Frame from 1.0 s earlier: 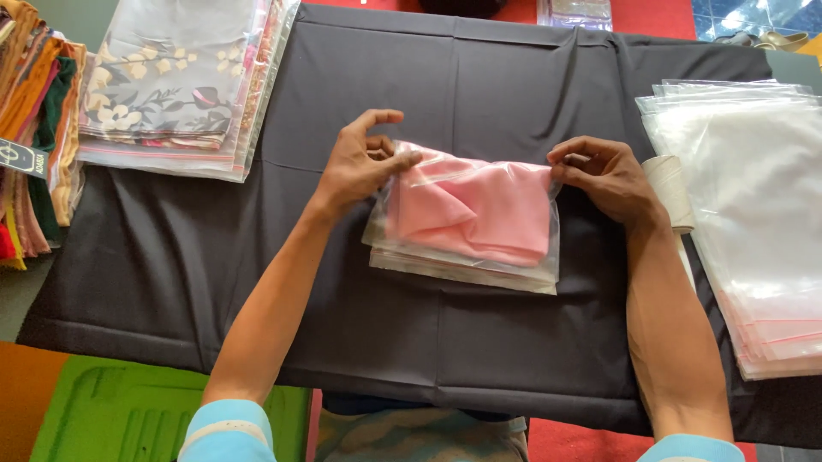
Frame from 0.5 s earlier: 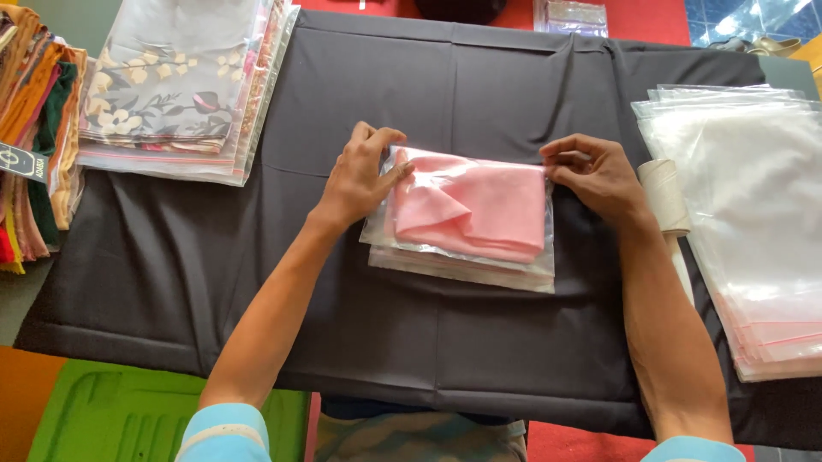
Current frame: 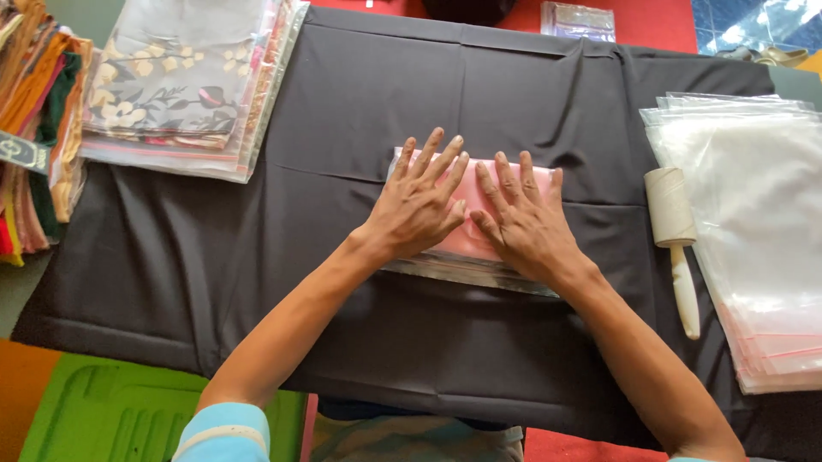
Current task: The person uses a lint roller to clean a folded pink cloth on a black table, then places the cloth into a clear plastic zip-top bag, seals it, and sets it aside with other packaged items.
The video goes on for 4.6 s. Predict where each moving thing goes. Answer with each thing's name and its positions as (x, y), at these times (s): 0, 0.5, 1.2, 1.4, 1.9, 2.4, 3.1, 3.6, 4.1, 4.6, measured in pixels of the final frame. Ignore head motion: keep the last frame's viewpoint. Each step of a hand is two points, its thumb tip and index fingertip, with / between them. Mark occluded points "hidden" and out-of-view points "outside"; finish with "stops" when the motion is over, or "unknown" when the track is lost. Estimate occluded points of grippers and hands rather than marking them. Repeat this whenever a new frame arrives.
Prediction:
clear zip bag with pink cloth: (473, 216) (472, 214) (474, 218) (471, 218) (471, 190) (472, 178) (476, 168) (480, 160) (482, 150) (493, 153)
left hand: (462, 202)/(466, 157) (466, 216)/(471, 165) (465, 220)/(470, 170) (453, 200)/(456, 166) (369, 122)/(386, 126) (429, 172)/(434, 131) (438, 189)/(425, 140) (433, 180)/(430, 170) (435, 183)/(433, 178) (450, 208)/(447, 207)
right hand: (473, 212)/(480, 169) (475, 213)/(475, 167) (475, 215)/(475, 169) (487, 257)/(482, 188) (600, 133)/(584, 146) (491, 195)/(496, 144) (482, 205)/(497, 154) (467, 257)/(467, 251) (502, 196)/(504, 189) (462, 212)/(460, 201)

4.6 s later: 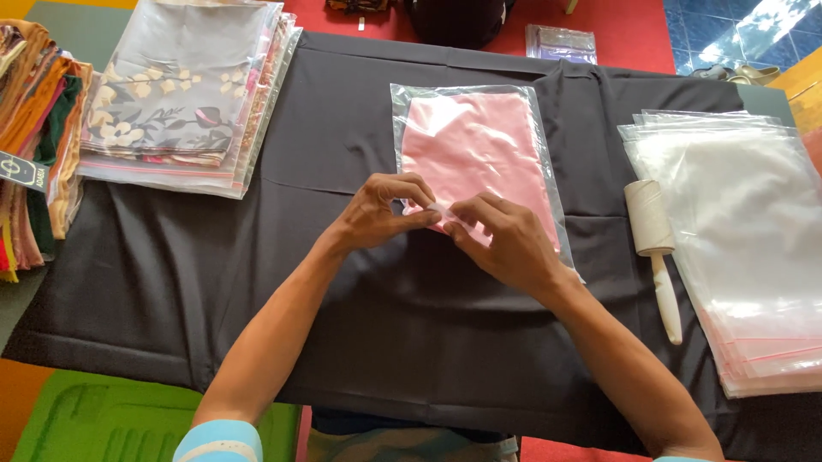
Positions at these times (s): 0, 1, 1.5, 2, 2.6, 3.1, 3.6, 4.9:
clear zip bag with pink cloth: (478, 167) (474, 162) (484, 178) (484, 178) (477, 183) (461, 179) (310, 147) (178, 88)
left hand: (439, 220)/(436, 219) (407, 216)/(398, 217) (387, 156)/(389, 183) (407, 170)/(401, 160) (410, 183)/(395, 178) (396, 168)/(402, 158) (240, 98)/(245, 97) (225, 127)/(200, 101)
right hand: (451, 223)/(448, 213) (475, 247)/(488, 248) (512, 405)/(465, 414) (647, 324)/(570, 321) (550, 182)/(567, 190) (530, 184)/(535, 184) (383, 146)/(397, 138) (311, 198)/(306, 193)

